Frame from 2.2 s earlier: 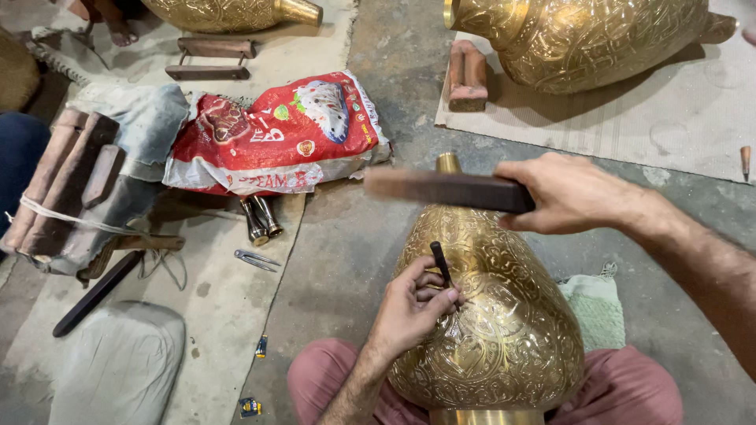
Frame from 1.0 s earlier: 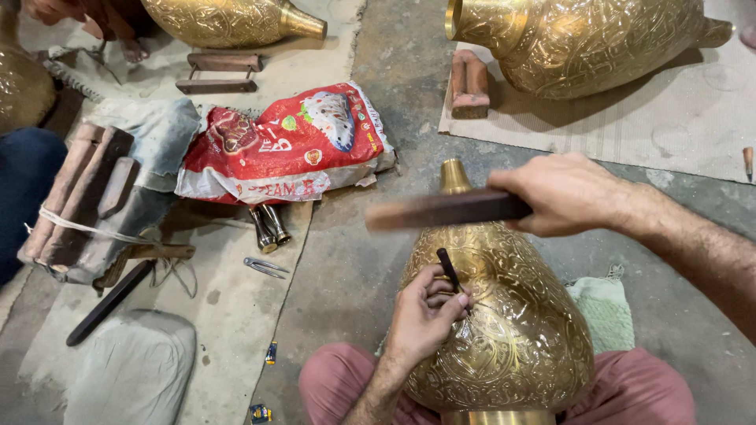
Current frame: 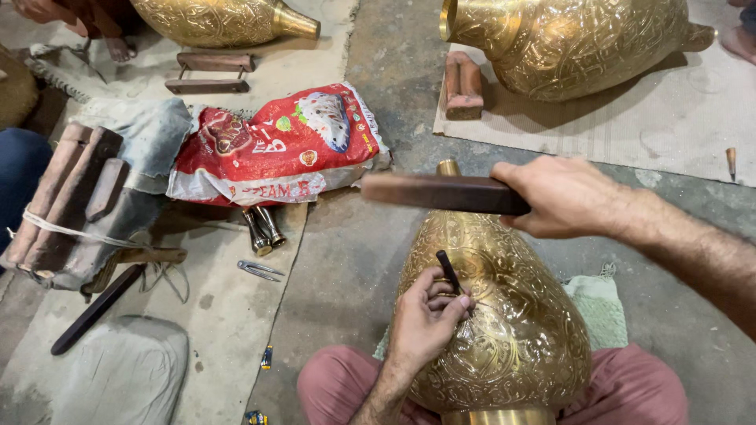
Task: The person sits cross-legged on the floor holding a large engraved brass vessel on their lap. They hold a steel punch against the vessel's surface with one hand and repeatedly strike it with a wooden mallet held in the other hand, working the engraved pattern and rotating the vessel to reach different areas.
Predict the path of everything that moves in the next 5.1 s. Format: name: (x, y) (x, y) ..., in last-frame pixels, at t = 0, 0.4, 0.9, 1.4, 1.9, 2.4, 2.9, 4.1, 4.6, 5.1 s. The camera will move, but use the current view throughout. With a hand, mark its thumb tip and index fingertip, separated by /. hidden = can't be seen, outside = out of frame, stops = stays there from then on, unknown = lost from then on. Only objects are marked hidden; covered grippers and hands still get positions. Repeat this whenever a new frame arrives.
large engraved brass vase: (493, 314) (493, 314) (493, 314) (496, 325) (527, 323) (545, 308) (523, 310) (507, 304) (501, 306) (501, 306)
dark steel punch: (450, 275) (449, 276) (432, 279) (401, 331) (514, 341) (597, 280) (609, 272) (610, 291) stops
wooden bar mallet: (449, 192) (452, 222) (464, 222) (655, 361) (652, 392) (662, 369) (638, 342) (661, 291) (663, 297) (669, 299)
left hand: (464, 301)/(456, 275) (465, 302)/(458, 279) (448, 297)/(439, 283) (424, 353)/(411, 331) (531, 369)/(524, 346) (604, 308)/(594, 275) (609, 293)/(598, 277) (603, 302)/(609, 293) stops
right hand: (511, 216)/(506, 194) (516, 218)/(503, 203) (533, 228)/(518, 211) (619, 390)/(620, 373) (626, 417)/(630, 399) (649, 396)/(641, 376) (635, 373)/(626, 346) (635, 309)/(629, 298) (626, 318)/(629, 321) (631, 316)/(635, 309)

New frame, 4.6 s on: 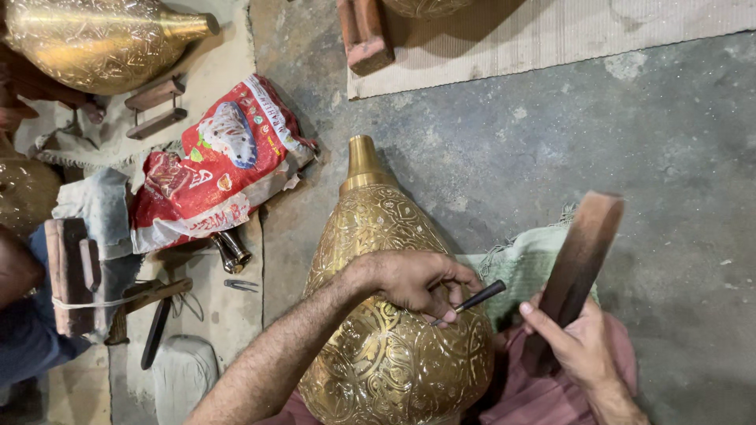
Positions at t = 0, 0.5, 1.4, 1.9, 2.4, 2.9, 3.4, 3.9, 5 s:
dark steel punch: (476, 299) (473, 300) (472, 300) (470, 299) (465, 298) (464, 299) (462, 300) (458, 299) (452, 297)
wooden bar mallet: (573, 276) (574, 281) (531, 289) (525, 286) (527, 283) (526, 281) (526, 282) (524, 276) (557, 255)
left hand: (455, 320)/(482, 293) (453, 321)/(481, 295) (448, 323)/(476, 294) (446, 326)/(472, 292) (446, 328)/(468, 293) (443, 328)/(464, 290) (442, 328)/(462, 290) (441, 329)/(455, 292) (438, 328)/(448, 288)
right hand: (520, 312)/(531, 311) (522, 311)/(534, 298) (521, 326)/(542, 293) (515, 314)/(527, 280) (513, 310)/(527, 274) (513, 314)/(523, 295) (512, 311)/(519, 290) (509, 307)/(520, 292) (512, 297)/(526, 274)

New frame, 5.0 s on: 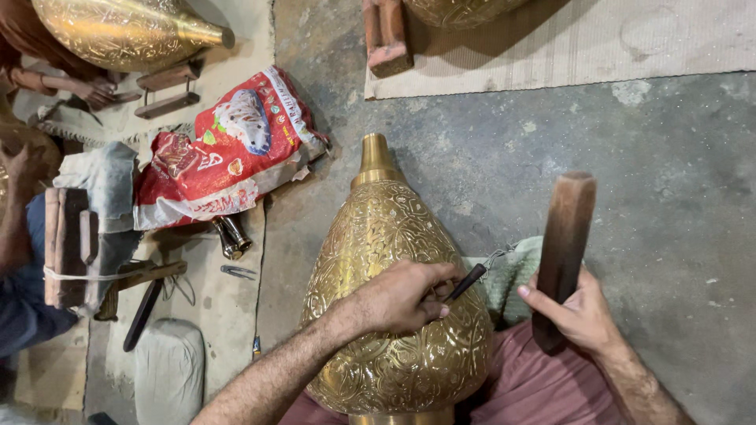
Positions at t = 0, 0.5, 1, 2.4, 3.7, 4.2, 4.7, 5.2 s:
dark steel punch: (463, 286) (462, 290) (459, 287) (451, 292) (443, 293) (439, 293) (435, 297) (433, 299)
wooden bar mallet: (561, 257) (567, 256) (556, 249) (542, 237) (525, 216) (523, 215) (512, 213) (510, 209)
left hand: (448, 314)/(459, 278) (450, 319)/(457, 290) (446, 315)/(452, 284) (445, 316)/(452, 284) (427, 323)/(436, 294) (422, 322)/(434, 293) (429, 324)/(432, 297) (430, 326)/(430, 301)
right hand: (516, 294)/(529, 274) (520, 290)/(528, 276) (517, 289)/(525, 273) (511, 281)/(514, 252) (510, 274)/(514, 253) (507, 270)/(513, 252) (505, 269)/(509, 246) (505, 265)/(508, 242)

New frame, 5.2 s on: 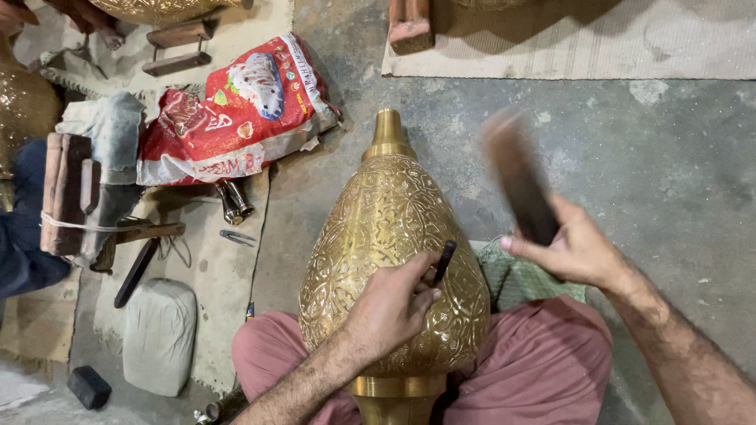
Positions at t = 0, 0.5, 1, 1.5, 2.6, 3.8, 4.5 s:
dark steel punch: (442, 264) (440, 266) (439, 269) (437, 274) (437, 283) (437, 289) (438, 295)
wooden bar mallet: (523, 187) (509, 192) (504, 194) (521, 181) (487, 242) (493, 238) (521, 207)
left hand: (437, 290)/(438, 267) (434, 290)/(436, 264) (432, 294)/(433, 272) (436, 301)/(436, 272) (433, 308)/(432, 279) (435, 317)/(433, 282) (433, 322)/(434, 287)
right hand: (513, 240)/(518, 219) (509, 241)/(513, 210) (509, 241)/(512, 216) (519, 242)/(523, 223) (525, 252)/(516, 232) (518, 259)/(511, 225) (521, 262)/(523, 235)

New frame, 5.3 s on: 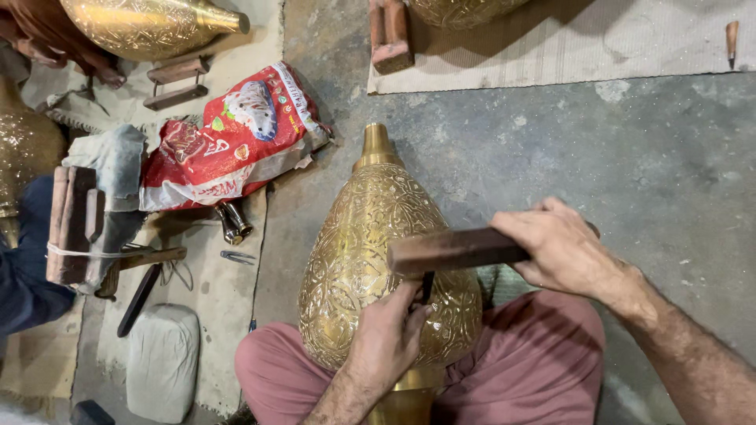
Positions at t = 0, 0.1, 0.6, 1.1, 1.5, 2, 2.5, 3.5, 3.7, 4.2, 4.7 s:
dark steel punch: (426, 287) (425, 285) (426, 289) (428, 292) (429, 297) (434, 301) (434, 304) (436, 311) stops
wooden bar mallet: (467, 249) (480, 220) (483, 228) (488, 233) (476, 257) (485, 250) (497, 247) (535, 240) (544, 235) (552, 249) (553, 251)
left hand: (424, 310)/(420, 284) (424, 309)/(420, 281) (426, 313)/(422, 283) (426, 317)/(421, 286) (427, 320)/(422, 290) (431, 324)/(433, 292) (430, 328)/(432, 295) (435, 333)/(436, 299) stops
right hand: (503, 250)/(495, 236) (502, 246)/(496, 230) (503, 255)/(498, 237) (507, 260)/(509, 248) (506, 266)/(503, 245) (512, 271)/(511, 238) (514, 275)/(518, 233) (510, 289)/(524, 274) (516, 291)/(525, 275) (516, 289)/(519, 267) (521, 290)/(520, 269)

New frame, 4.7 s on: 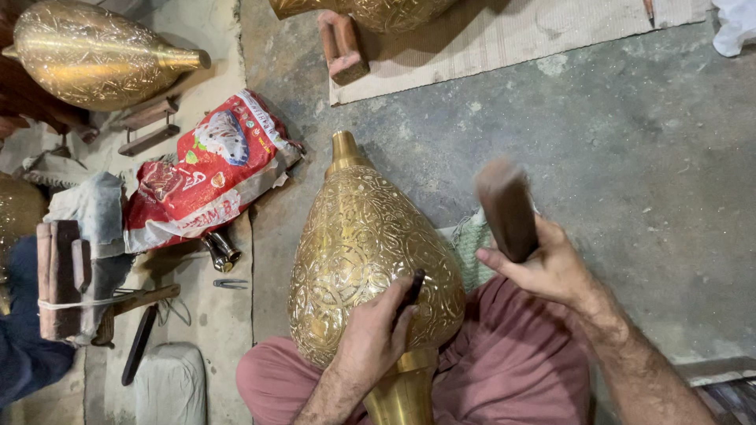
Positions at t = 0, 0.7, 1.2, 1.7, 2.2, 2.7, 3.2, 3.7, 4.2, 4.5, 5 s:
dark steel punch: (413, 288) (414, 294) (414, 298) (418, 299) (415, 300) (419, 306) (425, 312) (425, 313) (426, 318) (376, 285) (401, 224)
wooden bar mallet: (509, 214) (460, 274) (489, 259) (487, 257) (484, 263) (501, 260) (513, 274) (505, 287) (514, 284) (547, 248) (521, 252)
left hand: (414, 311)/(411, 281) (414, 320)/(415, 296) (414, 316)/(415, 289) (416, 319)/(417, 291) (413, 319)/(415, 291) (415, 327)/(420, 297) (415, 359)/(420, 307) (406, 343)/(419, 304) (411, 363)/(423, 312) (382, 307)/(382, 289) (405, 250)/(401, 221)
right hand: (488, 256)/(484, 236) (491, 264)/(486, 252) (506, 264)/(505, 250) (507, 263)/(502, 254) (502, 271)/(498, 256) (509, 279)/(507, 259) (508, 284)/(509, 264) (509, 287)/(509, 271) (510, 293)/(513, 275) (518, 288)/(528, 275) (497, 281)/(508, 258)

